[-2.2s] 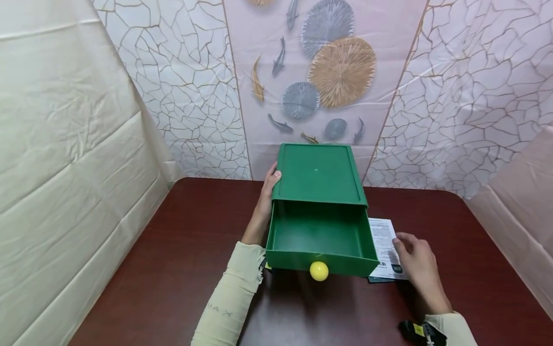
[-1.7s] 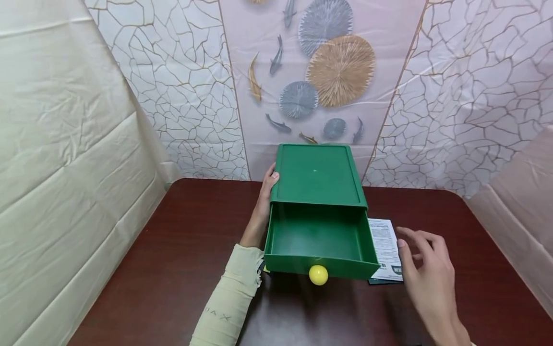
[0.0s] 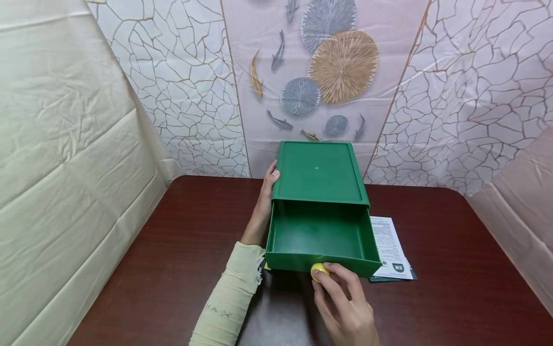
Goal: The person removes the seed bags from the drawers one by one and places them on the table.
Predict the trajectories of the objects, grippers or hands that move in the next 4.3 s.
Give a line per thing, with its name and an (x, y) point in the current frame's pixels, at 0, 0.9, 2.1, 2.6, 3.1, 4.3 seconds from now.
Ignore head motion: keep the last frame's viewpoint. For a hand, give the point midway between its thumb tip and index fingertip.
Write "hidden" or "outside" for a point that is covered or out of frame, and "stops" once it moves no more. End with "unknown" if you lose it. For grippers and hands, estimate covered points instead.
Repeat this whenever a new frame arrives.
green drawer with yellow knob: (321, 258) (322, 238) (319, 208) stops
right hand: (319, 278) (318, 256) (316, 221) (316, 220) (322, 217) (326, 223)

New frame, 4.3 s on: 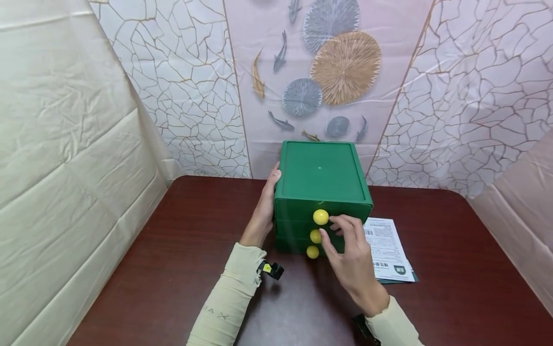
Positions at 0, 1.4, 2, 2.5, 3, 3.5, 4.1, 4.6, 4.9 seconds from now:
green drawer with yellow knob: (312, 230) (308, 231) (315, 236) (318, 239) (319, 247) (321, 258) (324, 275) (323, 283) (323, 287)
right hand: (328, 225) (315, 236) (317, 244) (319, 251) (319, 261) (321, 273) (324, 290) (320, 300) (319, 303)

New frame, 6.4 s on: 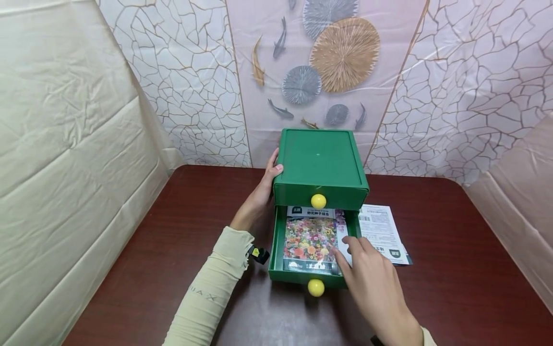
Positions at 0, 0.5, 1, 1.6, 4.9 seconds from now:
seed bag with multicolored flowers: (310, 238) (310, 238) (311, 239) (313, 240) (346, 259)
right hand: (343, 247) (338, 245) (330, 248) (331, 245) (370, 259)

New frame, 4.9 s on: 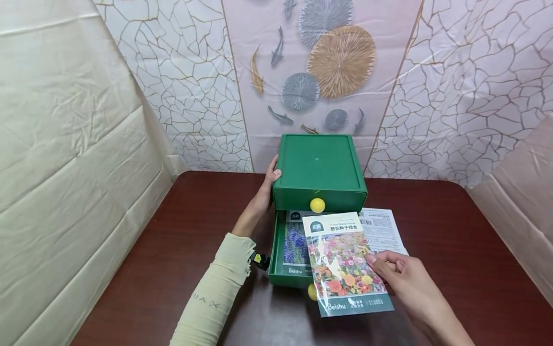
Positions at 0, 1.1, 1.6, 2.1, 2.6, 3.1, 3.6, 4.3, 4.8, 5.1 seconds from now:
seed bag with multicolored flowers: (344, 262) (385, 255) (400, 247) (399, 235) (387, 231) (383, 236) stops
right hand: (369, 262) (410, 257) (425, 248) (425, 238) (413, 231) (406, 234) (403, 236) (411, 241) (409, 229) (403, 229)

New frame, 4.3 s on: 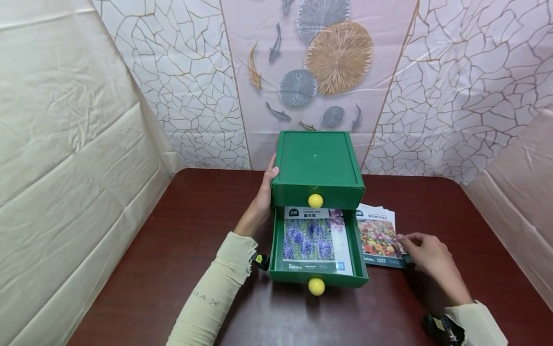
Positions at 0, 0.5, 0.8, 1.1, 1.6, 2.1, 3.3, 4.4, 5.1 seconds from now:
right hand: (407, 236) (405, 224) (399, 224) (379, 227) (350, 235) (337, 233) (324, 231) (331, 229) (337, 231)

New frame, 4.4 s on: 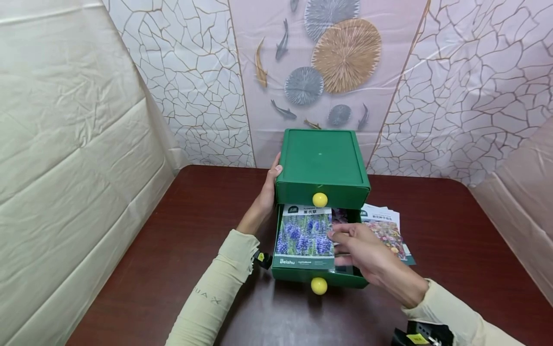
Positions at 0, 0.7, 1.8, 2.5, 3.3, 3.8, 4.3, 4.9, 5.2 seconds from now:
seed bag with purple lavender: (305, 236) (319, 235) (354, 248) (392, 245) (412, 246) (407, 235) (396, 231) (385, 233) (384, 233)
left hand: (285, 159) (286, 159) (286, 159) (286, 159) (289, 155) (287, 149) (290, 145) stops
right hand: (335, 229) (341, 231) (378, 244) (418, 246) (436, 244) (430, 233) (420, 229) (407, 229) (406, 230)

